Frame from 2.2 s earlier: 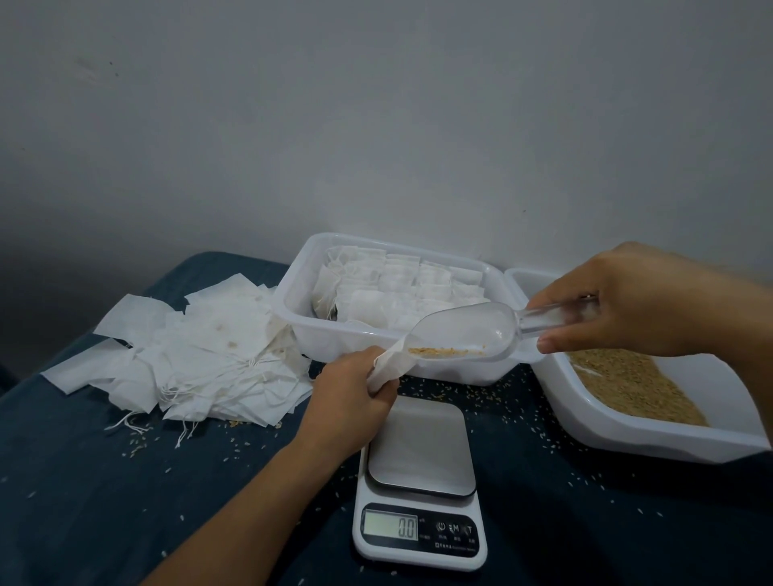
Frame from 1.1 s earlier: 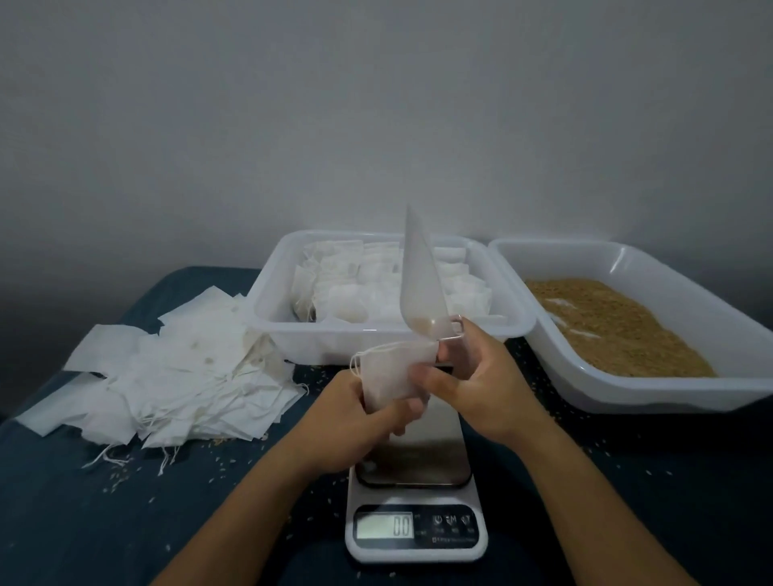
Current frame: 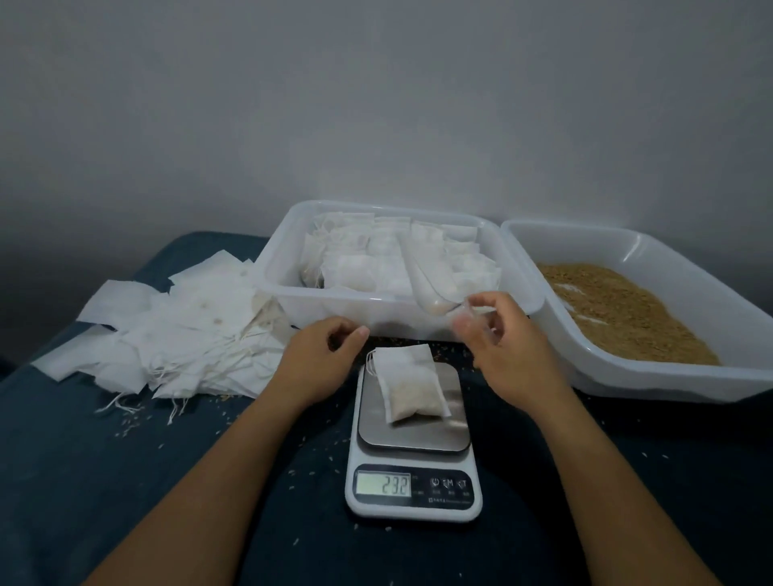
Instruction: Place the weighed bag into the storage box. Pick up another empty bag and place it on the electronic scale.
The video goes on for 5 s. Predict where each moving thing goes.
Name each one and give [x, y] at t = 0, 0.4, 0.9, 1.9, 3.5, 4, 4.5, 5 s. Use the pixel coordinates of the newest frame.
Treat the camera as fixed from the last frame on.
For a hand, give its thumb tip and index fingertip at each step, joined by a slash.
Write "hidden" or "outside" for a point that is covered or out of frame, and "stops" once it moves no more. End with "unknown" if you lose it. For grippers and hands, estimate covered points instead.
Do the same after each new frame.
clear plastic scoop: [430, 284] [575, 207] [578, 298] hidden [587, 319] stops
white drawstring bag: [408, 383] [408, 383] [408, 383] [363, 308] [305, 263] stops
white drawstring bag: hidden hidden hidden hidden [247, 332] [232, 306] [416, 317] [403, 344]
left hand: [363, 328]/[363, 338] [348, 330]/[346, 329] [353, 337]/[352, 334] [356, 333]/[351, 340] [345, 370]/[342, 338] [325, 341]/[331, 342] [336, 292]/[332, 335] [410, 340]/[401, 359]
right hand: [457, 314]/[466, 305] [589, 231]/[589, 252] [588, 327]/[612, 339] [365, 283]/[373, 287] [252, 316]/[255, 321] [261, 284]/[261, 298] [443, 296]/[444, 319] [406, 324]/[405, 348]

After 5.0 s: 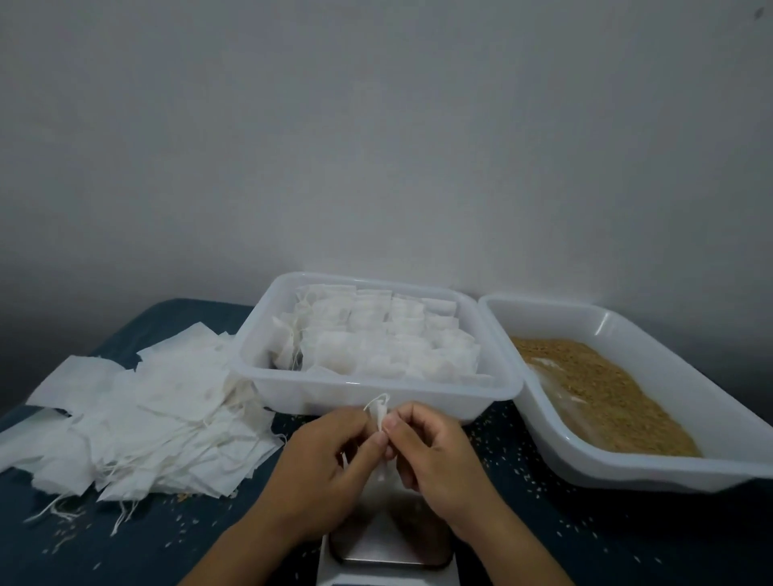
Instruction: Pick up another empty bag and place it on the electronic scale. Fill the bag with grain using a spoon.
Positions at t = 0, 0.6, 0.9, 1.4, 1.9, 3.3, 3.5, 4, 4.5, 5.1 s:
clear plastic scoop: [565, 399] [565, 399] [565, 399] [565, 399] [565, 399] [553, 383] [554, 387] [622, 382] [593, 384] [535, 362]
white drawstring bag: [380, 437] [380, 444] [385, 455] [365, 458] [363, 468] [381, 432] stops
left hand: [388, 434]/[379, 454] [370, 431]/[362, 463] [366, 427]/[352, 452] [357, 429]/[340, 459] [375, 425]/[374, 448] [399, 452]/[379, 441] [406, 450]/[379, 442] [404, 450]/[383, 447] [404, 451]/[381, 447] [401, 445]/[387, 437]
right hand: [384, 414]/[382, 442] [392, 421]/[394, 446] [401, 431]/[407, 446] [368, 479]/[368, 457] [366, 471]/[389, 472] [556, 390]/[569, 387] [565, 410]/[585, 425] [644, 396]/[654, 398] [627, 400]/[619, 397] [529, 367]/[535, 383]

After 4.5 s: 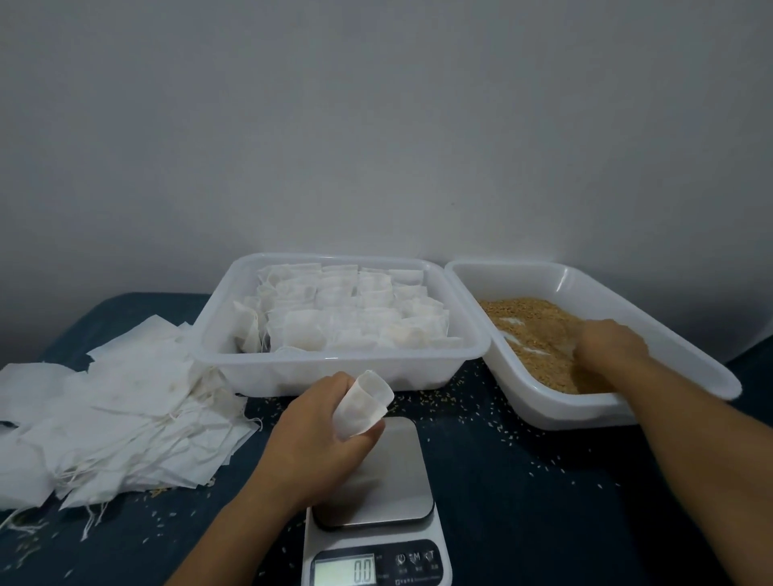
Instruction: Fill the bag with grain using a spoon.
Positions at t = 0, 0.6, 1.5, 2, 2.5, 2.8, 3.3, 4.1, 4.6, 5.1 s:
clear plastic scoop: [556, 336] [502, 323] [431, 311] [408, 351] [394, 349] [386, 336] [593, 341] [557, 356] [543, 314] [425, 361]
white drawstring bag: [361, 406] [356, 402] [328, 383] [330, 391] [337, 397] [338, 392] [334, 390] [340, 396] stops
left hand: [380, 418]/[356, 417] [376, 413]/[362, 408] [351, 394]/[339, 384] [352, 398]/[335, 396] [363, 405]/[349, 398] [358, 401]/[341, 396] [357, 398]/[346, 383] [361, 405]/[349, 397] [366, 406]/[354, 397] [362, 402]/[348, 396]
right hand: [587, 347]/[580, 345] [497, 327]/[503, 341] [468, 321]/[461, 313] [464, 357]/[448, 335] [427, 344]/[407, 322] [415, 334]/[382, 303] [618, 334]/[653, 330] [580, 366]/[604, 370] [564, 327]/[580, 366] [477, 380]/[458, 347]

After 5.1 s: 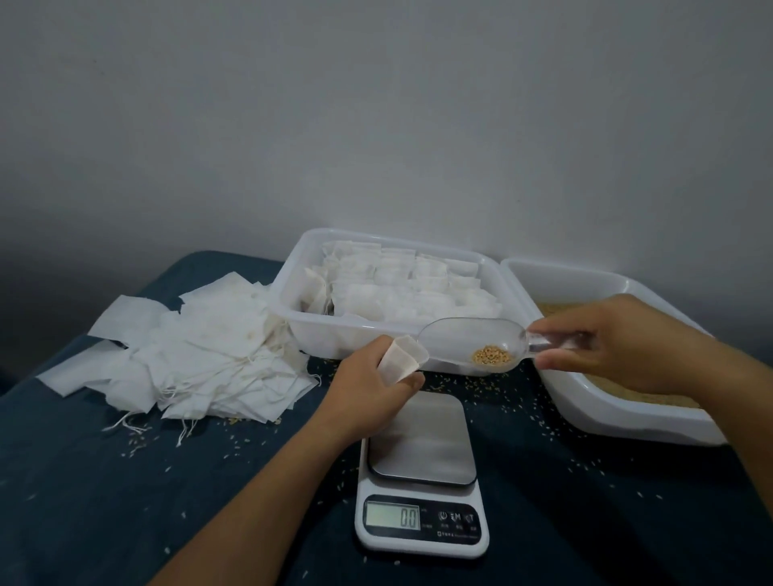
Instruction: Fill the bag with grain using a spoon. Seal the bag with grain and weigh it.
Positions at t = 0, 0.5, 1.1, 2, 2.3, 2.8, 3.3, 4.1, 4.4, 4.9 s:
clear plastic scoop: [483, 344] [465, 333] [478, 289] [467, 285] [451, 298] [422, 355] [461, 309] [502, 296] [578, 276] [573, 349]
white drawstring bag: [401, 361] [402, 368] [400, 355] [422, 362] [422, 367] [418, 425] [417, 414] [417, 414] [419, 413] [432, 394]
left hand: [419, 373]/[405, 366] [421, 376]/[408, 373] [433, 366]/[424, 361] [422, 347]/[426, 353] [421, 355]/[427, 351] [408, 402]/[407, 395] [352, 345]/[350, 346] [374, 348]/[369, 368] [396, 374]/[384, 393] [419, 362]/[409, 372]
right hand: [540, 365]/[520, 335] [502, 331]/[482, 304] [502, 349]/[510, 342] [448, 340]/[452, 342] [440, 358]/[446, 351] [430, 407]/[435, 389] [469, 348]/[475, 354] [505, 324]/[507, 313] [581, 301]/[592, 318] [580, 369]/[597, 378]

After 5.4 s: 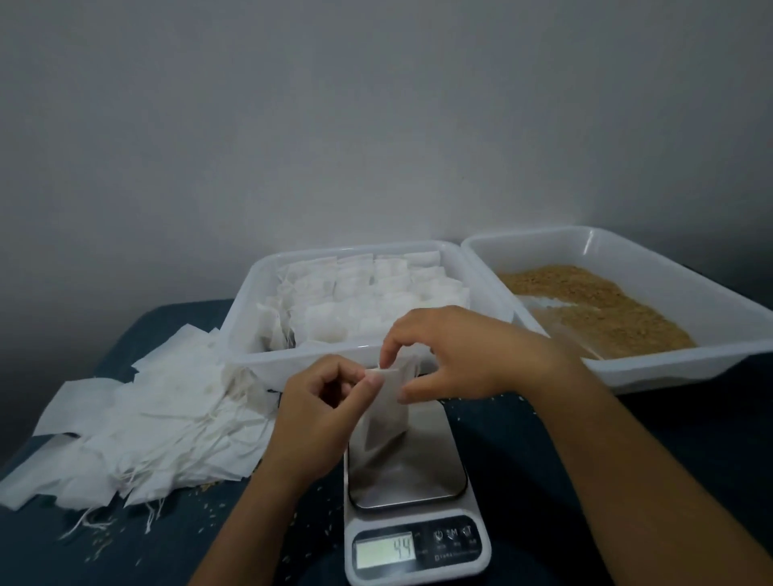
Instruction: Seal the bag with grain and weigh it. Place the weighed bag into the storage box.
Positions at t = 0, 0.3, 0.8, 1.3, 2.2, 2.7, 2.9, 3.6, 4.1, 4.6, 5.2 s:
white drawstring bag: [385, 405] [387, 388] [443, 271] [514, 258] [519, 261] [428, 329] [399, 353] [397, 409] [400, 433] stops
left hand: [377, 375]/[372, 385] [375, 366]/[374, 373] [447, 298]/[447, 296] [505, 279]/[503, 281] [523, 289]/[515, 276] [418, 323]/[421, 333] [392, 342]/[395, 349] [379, 384]/[378, 386] [369, 401]/[362, 377] [322, 402]/[332, 388] [327, 402]/[338, 391]
right hand: [394, 394]/[380, 367] [388, 373]/[391, 369] [465, 270]/[466, 272] [534, 239]/[527, 276] [534, 235]/[531, 242] [441, 292]/[437, 261] [409, 345]/[418, 352] [416, 381]/[403, 379] [419, 399]/[413, 361] [446, 381]/[436, 383] [427, 364]/[415, 373]

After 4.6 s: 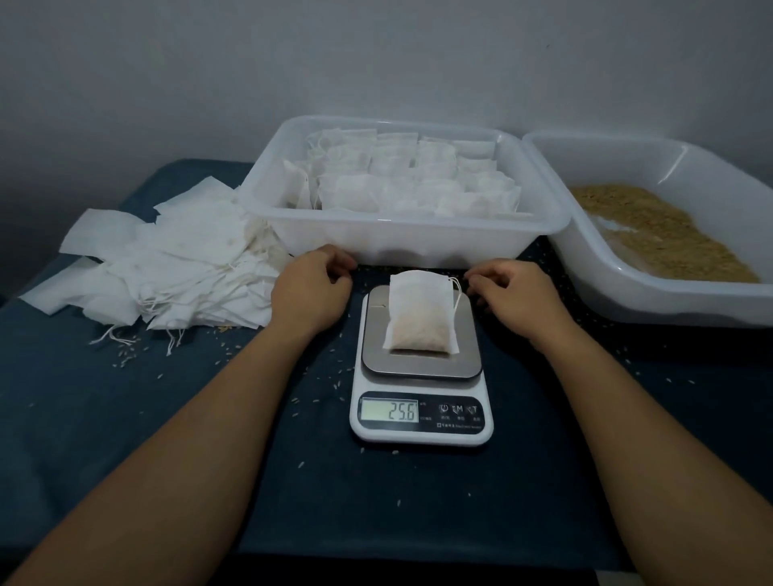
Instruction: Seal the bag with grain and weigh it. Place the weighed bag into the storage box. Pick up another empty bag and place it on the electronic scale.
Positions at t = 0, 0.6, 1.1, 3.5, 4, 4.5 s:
white drawstring bag: [422, 313] [422, 313] [414, 298] [298, 179] stops
white drawstring bag: hidden hidden hidden [188, 169] [390, 254] [401, 245]
left hand: [343, 276]/[355, 264] [348, 277]/[361, 268] [351, 280]/[360, 271] [350, 277]/[348, 278] [326, 211]/[326, 262] [429, 272]/[413, 274]
right hand: [475, 279]/[464, 279] [463, 253]/[446, 261] [430, 254]/[435, 261] [255, 161]/[253, 178] [434, 243]/[431, 240] [427, 245]/[422, 245]

